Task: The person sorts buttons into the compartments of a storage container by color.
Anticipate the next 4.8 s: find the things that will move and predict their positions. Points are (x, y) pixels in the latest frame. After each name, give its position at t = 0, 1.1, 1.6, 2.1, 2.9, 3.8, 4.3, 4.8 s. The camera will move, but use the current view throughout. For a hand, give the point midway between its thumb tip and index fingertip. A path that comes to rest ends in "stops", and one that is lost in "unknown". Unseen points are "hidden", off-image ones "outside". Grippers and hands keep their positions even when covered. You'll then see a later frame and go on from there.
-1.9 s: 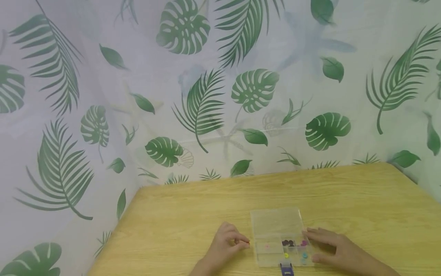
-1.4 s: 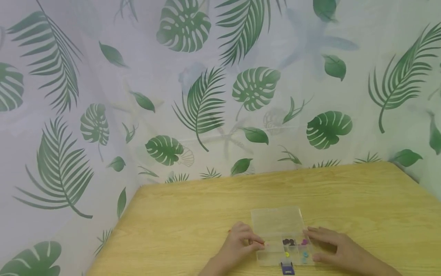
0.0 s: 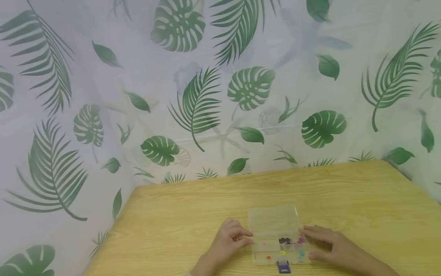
orange button: hidden hidden hidden (228, 233) (226, 229) (244, 238) (262, 249) (263, 251)
left hand: (257, 231) (235, 224) (235, 225) (235, 226) (233, 223) (250, 232) (265, 241) (267, 243)

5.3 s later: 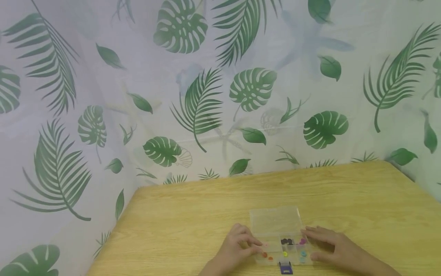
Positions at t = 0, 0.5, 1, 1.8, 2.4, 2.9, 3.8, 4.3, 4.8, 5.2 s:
pink button: hidden hidden hidden (232, 233) (231, 234) (228, 228) (245, 233) (260, 235) (259, 242) (258, 247)
left hand: (265, 240) (252, 232) (238, 225) (239, 227) (238, 227) (236, 223) (250, 227) (264, 228) (267, 230) (262, 228)

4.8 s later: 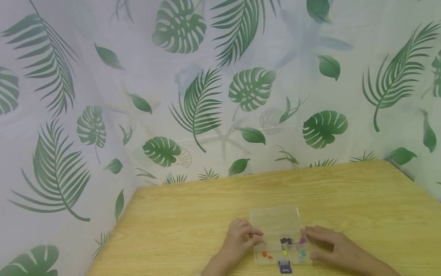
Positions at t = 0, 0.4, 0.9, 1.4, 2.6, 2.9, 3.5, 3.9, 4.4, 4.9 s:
yellow button: (232, 239) (232, 239) (232, 239) (232, 239) (234, 241) (234, 240) (231, 235) (235, 234) (243, 231) (251, 232)
left hand: (266, 230) (261, 228) (246, 227) (237, 229) (241, 232) (240, 232) (238, 228) (241, 227) (248, 225) (255, 226)

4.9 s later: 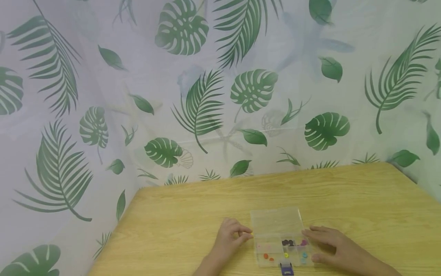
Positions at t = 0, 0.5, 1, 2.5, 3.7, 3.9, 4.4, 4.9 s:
yellow button: (252, 234) (272, 236) (286, 245) (294, 257) stops
left hand: (256, 227) (274, 231) (287, 238) (245, 228) (247, 234) stops

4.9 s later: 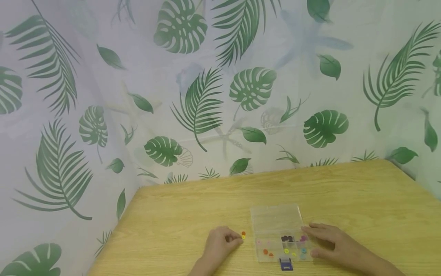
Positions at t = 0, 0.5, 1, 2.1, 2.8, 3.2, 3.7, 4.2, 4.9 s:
purple button: (241, 238) (245, 232) (262, 224) (302, 229) (298, 237) stops
left hand: (247, 232) (251, 226) (266, 219) (302, 222) (289, 222) (269, 220) (249, 223) (249, 228) (251, 229)

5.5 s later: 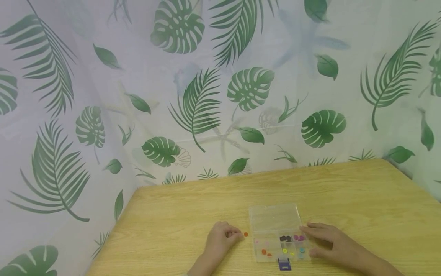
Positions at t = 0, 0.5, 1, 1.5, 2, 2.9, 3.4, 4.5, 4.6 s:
yellow button: (242, 233) (242, 227) (260, 229) (277, 234) (287, 239) (290, 250) stops
left hand: (247, 227) (248, 221) (264, 223) (279, 228) (288, 234) (287, 235) (269, 228) unknown

